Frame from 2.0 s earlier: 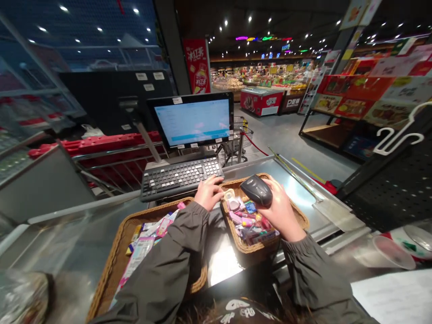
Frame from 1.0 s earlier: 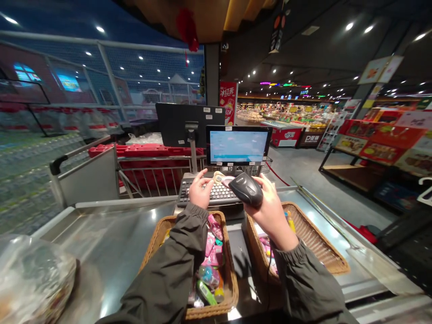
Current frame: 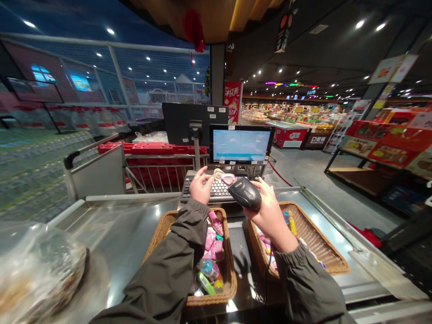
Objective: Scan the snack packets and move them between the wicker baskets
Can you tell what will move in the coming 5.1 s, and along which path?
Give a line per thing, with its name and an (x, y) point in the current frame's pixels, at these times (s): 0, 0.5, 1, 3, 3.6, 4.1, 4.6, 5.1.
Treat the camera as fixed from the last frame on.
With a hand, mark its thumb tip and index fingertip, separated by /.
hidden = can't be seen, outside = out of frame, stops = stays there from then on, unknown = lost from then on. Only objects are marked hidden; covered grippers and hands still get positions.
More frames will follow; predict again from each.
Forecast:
black barcode scanner: (245, 193) (234, 204) (222, 211) (320, 213) (302, 209) (274, 201) (258, 194) (258, 196)
pink and cream candy packet: (223, 176) (206, 203) (202, 219) (193, 234) stops
yellow candy on a stick: hidden hidden hidden (307, 225) (274, 198) (244, 172) (232, 168) (230, 169)
left hand: (212, 178)/(214, 180) (195, 202)/(196, 204) (191, 216)/(192, 220) (269, 219)/(271, 221) (239, 194)/(237, 199) (210, 176)/(210, 181) (201, 173)/(201, 177) (199, 174)/(200, 179)
right hand: (247, 207)/(244, 191) (236, 217)/(233, 204) (227, 224)/(222, 212) (317, 224)/(321, 208) (299, 221)/(302, 204) (274, 213)/(273, 197) (260, 207)/(257, 192) (259, 210)/(256, 194)

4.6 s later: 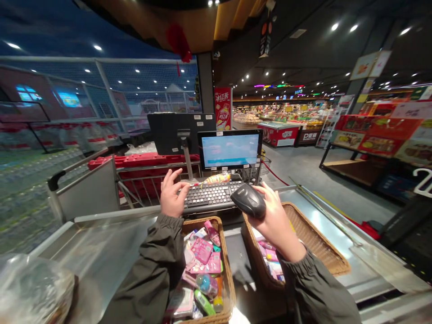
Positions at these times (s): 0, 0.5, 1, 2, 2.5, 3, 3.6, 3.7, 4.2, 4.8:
black barcode scanner: (248, 201) (249, 203) (244, 208) (218, 240) (214, 257) (255, 234) (316, 217) (318, 217) (313, 216) (305, 219)
yellow candy on a stick: (217, 178) (215, 179) (209, 186) (189, 245) (199, 268) stops
long white and blue packet: hidden hidden hidden hidden hidden hidden hidden hidden (300, 244) (290, 232)
left hand: (189, 184)/(190, 188) (187, 185)/(188, 190) (180, 193)/(182, 197) (160, 255)/(162, 262) (169, 264)/(172, 266) (227, 245)/(228, 243) (288, 235)/(289, 236) (291, 236)/(292, 238) (295, 239)/(301, 239) (275, 222)/(278, 224)
right hand: (252, 214)/(247, 199) (251, 218)/(247, 201) (247, 222)/(243, 206) (224, 255)/(217, 240) (223, 271)/(213, 253) (262, 249)/(253, 227) (315, 228)/(315, 213) (317, 227)/(317, 213) (315, 226)/(314, 213) (309, 231)/(306, 217)

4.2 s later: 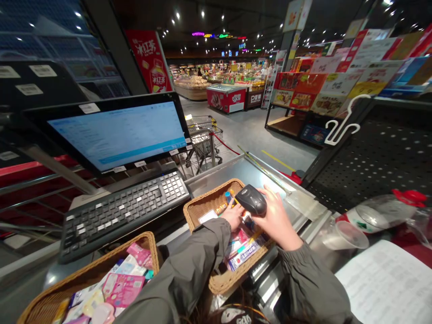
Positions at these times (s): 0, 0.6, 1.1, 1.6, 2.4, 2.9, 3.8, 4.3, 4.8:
black barcode scanner: (251, 201) (244, 207) (215, 225) (181, 247) (136, 266) (142, 263) (127, 279) (156, 265) (233, 233)
long white and blue packet: (247, 221) (236, 214) (188, 204) (136, 195) (129, 189) (125, 200) (101, 281) (95, 288) (95, 288)
left hand: (242, 217)/(248, 214) (220, 212)/(224, 213) (154, 223)/(155, 227) (50, 250)/(49, 255) (25, 248)/(34, 252) (28, 266)/(31, 270) outside outside/(60, 313) (191, 253)/(192, 243)
right hand: (253, 212)/(252, 196) (248, 220)/(245, 203) (219, 241)/(214, 219) (190, 265)/(181, 245) (145, 286)/(132, 257) (152, 285)/(141, 260) (141, 297)/(124, 276) (164, 285)/(155, 262) (235, 251)/(233, 229)

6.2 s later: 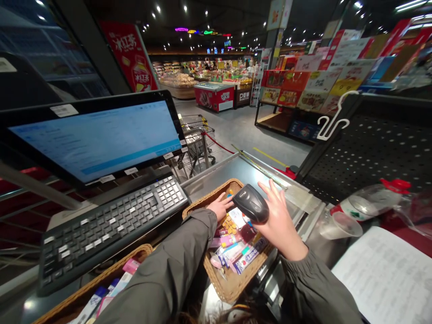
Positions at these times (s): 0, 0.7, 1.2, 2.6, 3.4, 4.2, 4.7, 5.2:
black barcode scanner: (251, 203) (253, 211) (194, 241) (129, 321) outside outside outside (213, 256)
orange snack packet: (229, 225) (226, 207) (158, 214) (74, 255) (55, 295) outside outside outside
left hand: (226, 211)/(228, 214) (219, 199)/(221, 203) (126, 227)/(131, 231) (10, 292)/(14, 304) outside outside outside (160, 286)/(160, 280)
right hand: (253, 216)/(250, 200) (255, 224)/(253, 202) (207, 254)/(195, 237) outside/(129, 311) outside outside outside (217, 276)/(209, 247)

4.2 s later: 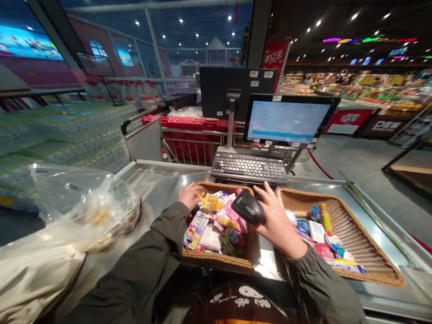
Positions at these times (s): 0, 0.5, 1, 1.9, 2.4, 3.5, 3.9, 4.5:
black barcode scanner: (248, 207) (248, 209) (328, 211) (355, 203) (351, 204) (328, 190) (305, 188) (303, 192)
small pale purple box: (290, 218) (290, 218) (290, 218) (290, 218) (300, 219) (285, 162) (273, 150) (271, 145)
left hand: (200, 198)/(200, 203) (197, 201)/(198, 202) (270, 205)/(268, 203) (296, 212)/(300, 213) (292, 220)/(303, 210) (276, 169)/(282, 152) (262, 158)/(271, 141) (259, 155)/(268, 134)
right hand: (256, 219)/(248, 204) (255, 220)/(248, 204) (325, 223)/(327, 205) (355, 215)/(355, 201) (354, 216)/(352, 201) (333, 203)/(329, 192) (310, 201)/(306, 184) (305, 205)/(303, 189)

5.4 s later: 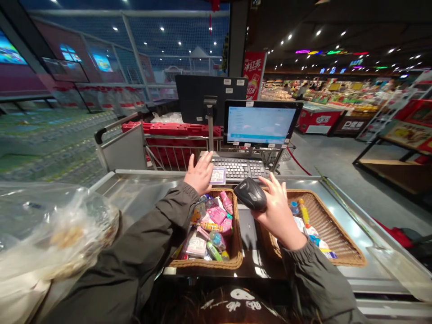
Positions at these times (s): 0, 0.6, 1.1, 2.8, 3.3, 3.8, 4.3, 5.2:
black barcode scanner: (250, 193) (230, 214) (227, 220) (327, 202) (332, 195) (302, 188) (272, 184) (258, 188)
small pale purple box: (217, 176) (203, 222) (194, 248) hidden hidden hidden hidden hidden
thin pink candy stick: hidden hidden hidden (282, 223) (291, 185) (267, 162) (251, 159) (238, 160)
left hand: (210, 182)/(215, 167) (194, 231)/(202, 211) (188, 255)/(199, 226) (279, 221)/(287, 215) (281, 185)/(279, 185) (256, 165)/(254, 166) (239, 160)/(238, 162) (227, 162)/(225, 163)
right hand: (257, 208)/(251, 193) (237, 226)/(230, 209) (236, 231)/(226, 213) (326, 212)/(327, 200) (329, 206)/(332, 193) (301, 199)/(302, 185) (274, 195)/(273, 179) (262, 201)/(259, 187)

